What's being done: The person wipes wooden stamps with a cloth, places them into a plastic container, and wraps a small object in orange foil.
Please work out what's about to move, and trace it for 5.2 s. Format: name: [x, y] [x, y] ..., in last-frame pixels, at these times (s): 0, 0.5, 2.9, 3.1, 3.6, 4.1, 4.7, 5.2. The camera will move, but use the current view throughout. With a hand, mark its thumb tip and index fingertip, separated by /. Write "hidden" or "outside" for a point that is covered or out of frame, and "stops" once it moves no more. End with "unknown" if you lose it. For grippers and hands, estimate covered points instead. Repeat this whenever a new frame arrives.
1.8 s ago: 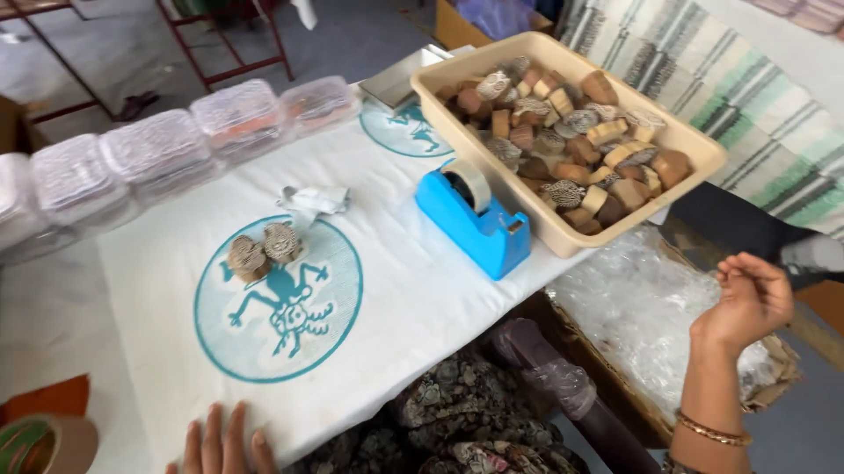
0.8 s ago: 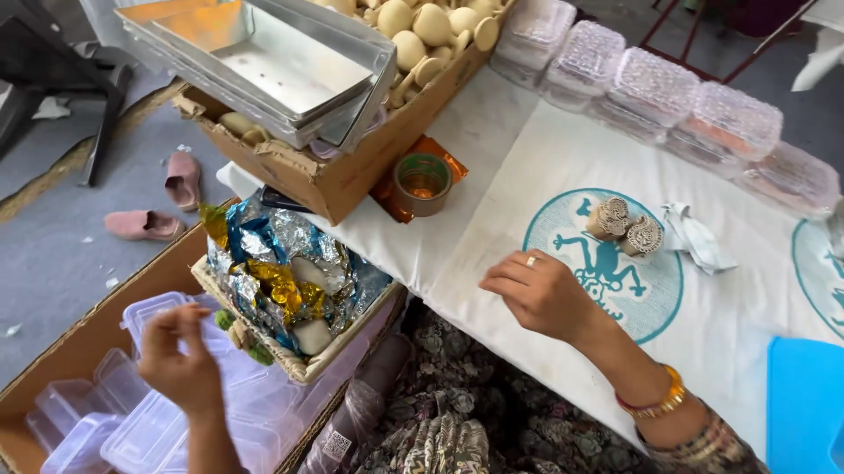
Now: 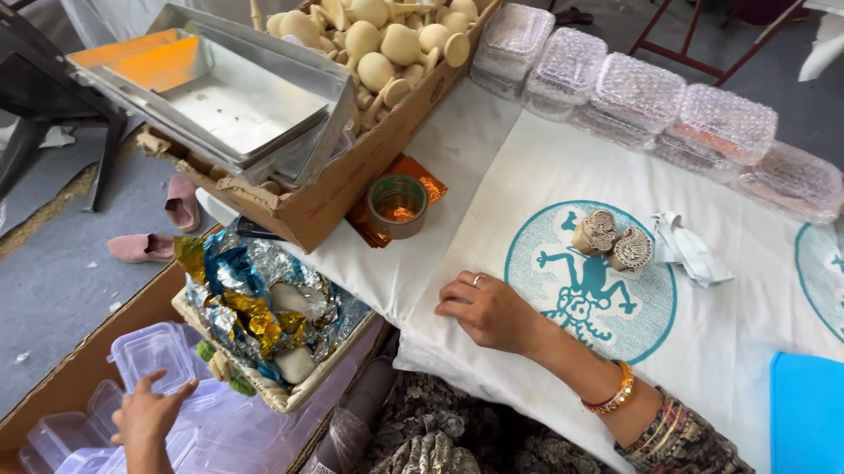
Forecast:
clear plastic container with hinged lid: hidden hidden [217, 365] [442, 301] [595, 165] [586, 165] [616, 235] [621, 266]
white wiping cloth: [687, 250] [687, 250] [687, 250] [687, 250] [687, 250] [687, 250] [675, 225] [712, 221]
carved wooden stamp: [595, 232] [595, 232] [595, 232] [596, 232] [600, 231] [605, 203] [611, 172] [611, 172]
carved wooden stamp: [630, 249] [630, 249] [630, 249] [627, 240] [619, 218] [611, 198] [644, 187] [644, 187]
left hand: [198, 384]/[159, 374] [180, 412]/[182, 382] [231, 357]/[198, 296] [398, 334]/[383, 211] [599, 210]/[579, 113] [586, 211]/[565, 113] [605, 271]/[629, 196] [582, 252]/[624, 200]
right hand: [458, 316]/[442, 312] [458, 318]/[442, 315] [497, 273]/[483, 270] [584, 245]/[578, 222] [584, 255]/[601, 212] [590, 209]/[605, 174] [651, 259]/[668, 212] [710, 239]/[716, 214]

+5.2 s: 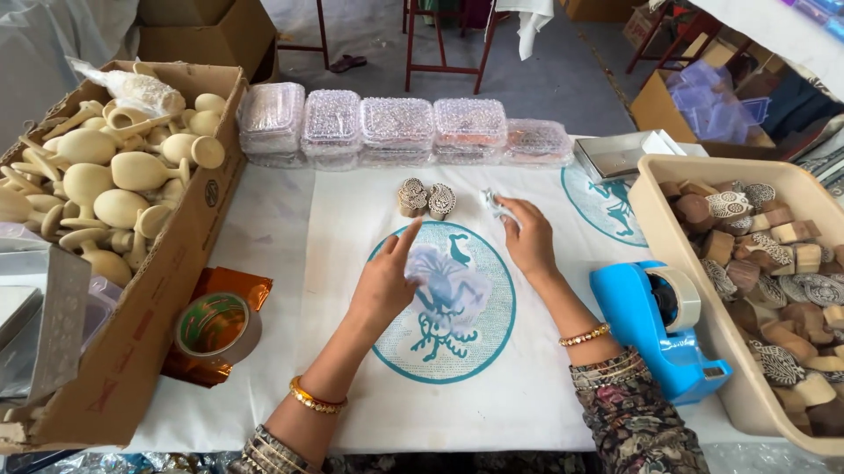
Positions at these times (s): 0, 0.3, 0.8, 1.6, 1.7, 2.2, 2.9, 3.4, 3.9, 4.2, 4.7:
clear plastic container with hinged lid: [446, 280] [448, 300] [434, 275] [416, 260] [415, 258] [413, 258] [413, 259] [422, 272] [425, 281] [425, 276] [429, 282]
white wiping cloth: [497, 207] [495, 204] [485, 231] [398, 297] [397, 305] [410, 284] [397, 309] [428, 229] [402, 249] [402, 269] [443, 228]
left hand: [412, 283]/[419, 227] [409, 282]/[417, 264] [405, 250]/[405, 247] [380, 237]/[393, 247] [378, 237]/[392, 247] [382, 235]/[394, 247] [380, 236]/[392, 248] [392, 240]/[405, 233] [385, 237]/[410, 235] [375, 233]/[401, 231] [374, 232]/[398, 236]
right hand: [502, 222]/[495, 202] [499, 214]/[498, 195] [486, 249]/[488, 233] [413, 294]/[396, 295] [421, 305]/[405, 310] [432, 289]/[426, 285] [418, 308]/[396, 309] [453, 246]/[434, 233] [422, 267]/[399, 256] [424, 279]/[405, 282] [463, 236]/[449, 230]

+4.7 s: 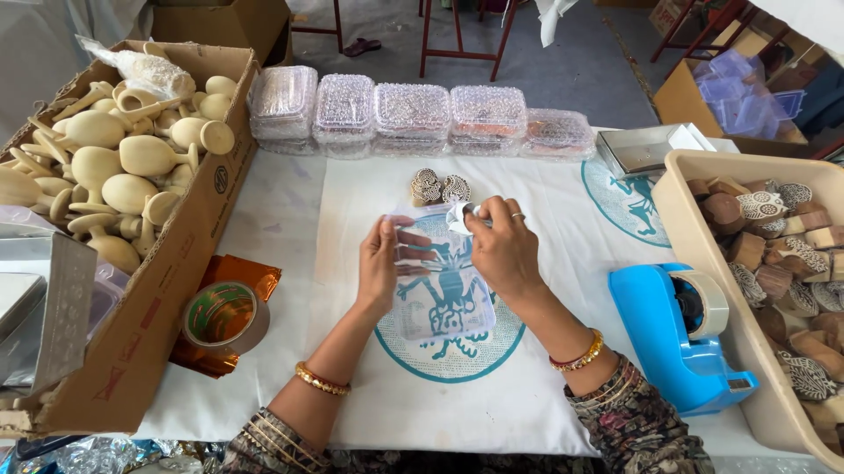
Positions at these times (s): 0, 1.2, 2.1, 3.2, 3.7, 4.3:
clear plastic container with hinged lid: [442, 274] [444, 274] [418, 257] [435, 266] [447, 292] [419, 250]
white wiping cloth: [459, 219] [453, 223] [426, 249] [460, 231] [422, 253] [415, 266]
left hand: [386, 220]/[411, 225] [401, 224]/[424, 228] [372, 220]/[399, 218] [376, 216]/[400, 219] [408, 231]/[428, 234] [384, 216]/[398, 220]
right hand: [478, 228]/[465, 221] [467, 235]/[463, 222] [446, 256]/[433, 241] [479, 235]/[465, 226] [440, 264]/[432, 249] [439, 273]/[422, 266]

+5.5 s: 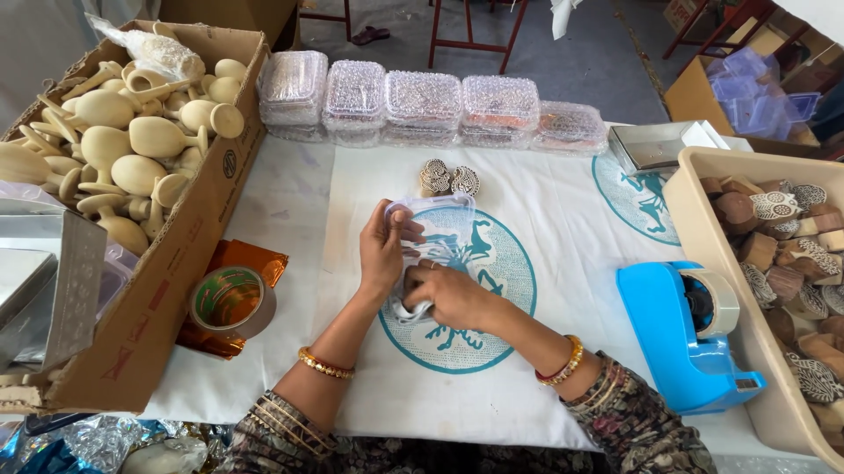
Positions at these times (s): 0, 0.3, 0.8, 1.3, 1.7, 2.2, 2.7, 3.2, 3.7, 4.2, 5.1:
clear plastic container with hinged lid: [433, 250] [433, 254] [440, 250] [438, 254] [437, 256] [432, 252] [436, 250] [434, 251] [436, 253] [438, 252] [412, 218]
white wiping cloth: [409, 303] [446, 280] [410, 310] [439, 274] [435, 302] [428, 266] [410, 305] [440, 274] [439, 279] [411, 299] [456, 215]
left hand: [402, 209]/[410, 219] [404, 213]/[413, 218] [407, 213]/[414, 219] [411, 215]/[416, 221] [407, 213]/[411, 218] [403, 212]/[408, 218] [405, 214]/[410, 222] [407, 213]/[411, 218] [411, 215]/[415, 220] [401, 214]/[406, 220] [447, 261]/[442, 258]
right hand: [433, 303]/[412, 302] [457, 297]/[451, 298] [429, 305]/[408, 303] [454, 282]/[443, 273] [462, 306]/[440, 291] [450, 278]/[437, 266] [430, 295]/[411, 292] [449, 286]/[438, 284] [450, 281]/[441, 270] [415, 308]/[407, 289] [463, 226]/[460, 210]

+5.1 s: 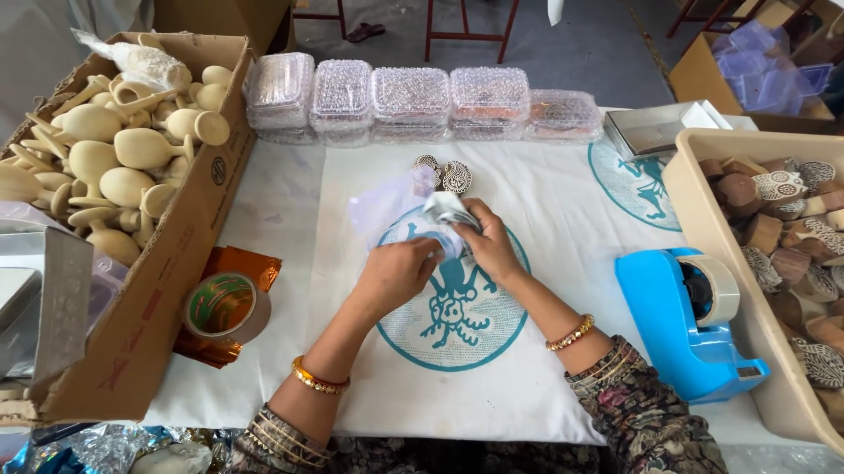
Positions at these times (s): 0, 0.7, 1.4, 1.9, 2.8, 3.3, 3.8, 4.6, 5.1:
clear plastic container with hinged lid: [402, 217] [389, 183] [395, 211] [404, 193] [433, 190] [365, 172] [446, 237] [429, 231] [432, 228]
white wiping cloth: [448, 212] [424, 232] [461, 222] [382, 265] [458, 210] [463, 210] [515, 203] [564, 209] [564, 209]
carved wooden stamp: [455, 176] [455, 176] [455, 176] [455, 176] [455, 176] [455, 176] [455, 176] [454, 187] [490, 160]
left hand: [439, 258]/[435, 256] [398, 222]/[399, 219] [444, 241]/[449, 224] [409, 222]/[407, 219] [449, 258]/[458, 245] [420, 228]/[422, 217] [476, 304]/[468, 284] [396, 256]/[415, 221] [393, 247]/[414, 215]
right hand: [456, 223]/[453, 207] [477, 234]/[470, 229] [459, 242]/[464, 212] [424, 278]/[426, 265] [455, 242]/[447, 241] [471, 215]/[469, 204] [538, 215]/[536, 178] [461, 208]/[458, 165] [473, 180]/[486, 136]

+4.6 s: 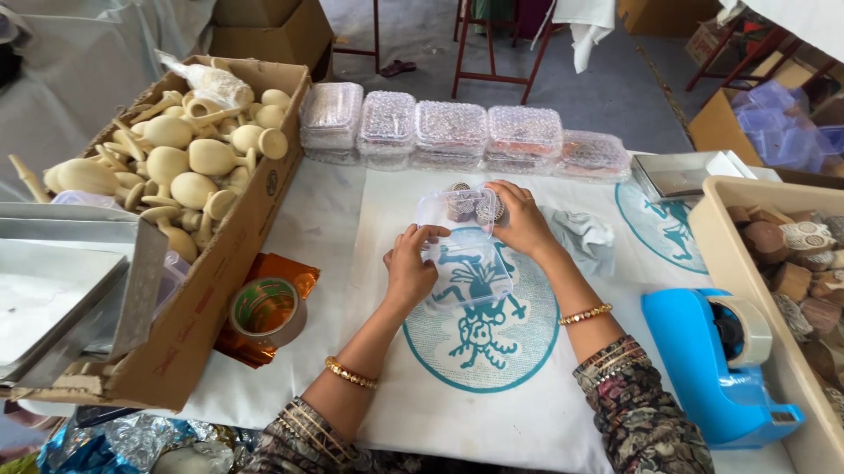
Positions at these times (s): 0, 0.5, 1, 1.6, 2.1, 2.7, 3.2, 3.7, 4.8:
carved wooden stamp: [488, 207] [524, 184] [526, 212] [517, 219] stops
orange foil sheet: [269, 305] [269, 305] [269, 305] [269, 305] [269, 305] [270, 268] [261, 270] [260, 269] [273, 269]
brown tape roll: [268, 311] [268, 311] [268, 311] [268, 311] [277, 303] [292, 294] [293, 297] [291, 299] [287, 302]
left hand: [425, 270]/[446, 237] [422, 261]/[446, 232] [423, 266]/[451, 242] [425, 251]/[435, 232] [297, 317]/[287, 287] [283, 338]/[279, 323] [286, 341]/[282, 324] [292, 340]/[284, 326] [296, 340]/[291, 329]
right hand: [488, 228]/[488, 187] [502, 202]/[518, 161] [509, 230]/[516, 186] [533, 225]/[521, 190] [487, 239]/[470, 240] [298, 257]/[286, 246] [293, 265]/[283, 264] [292, 262]/[286, 257] [299, 261]/[286, 237]

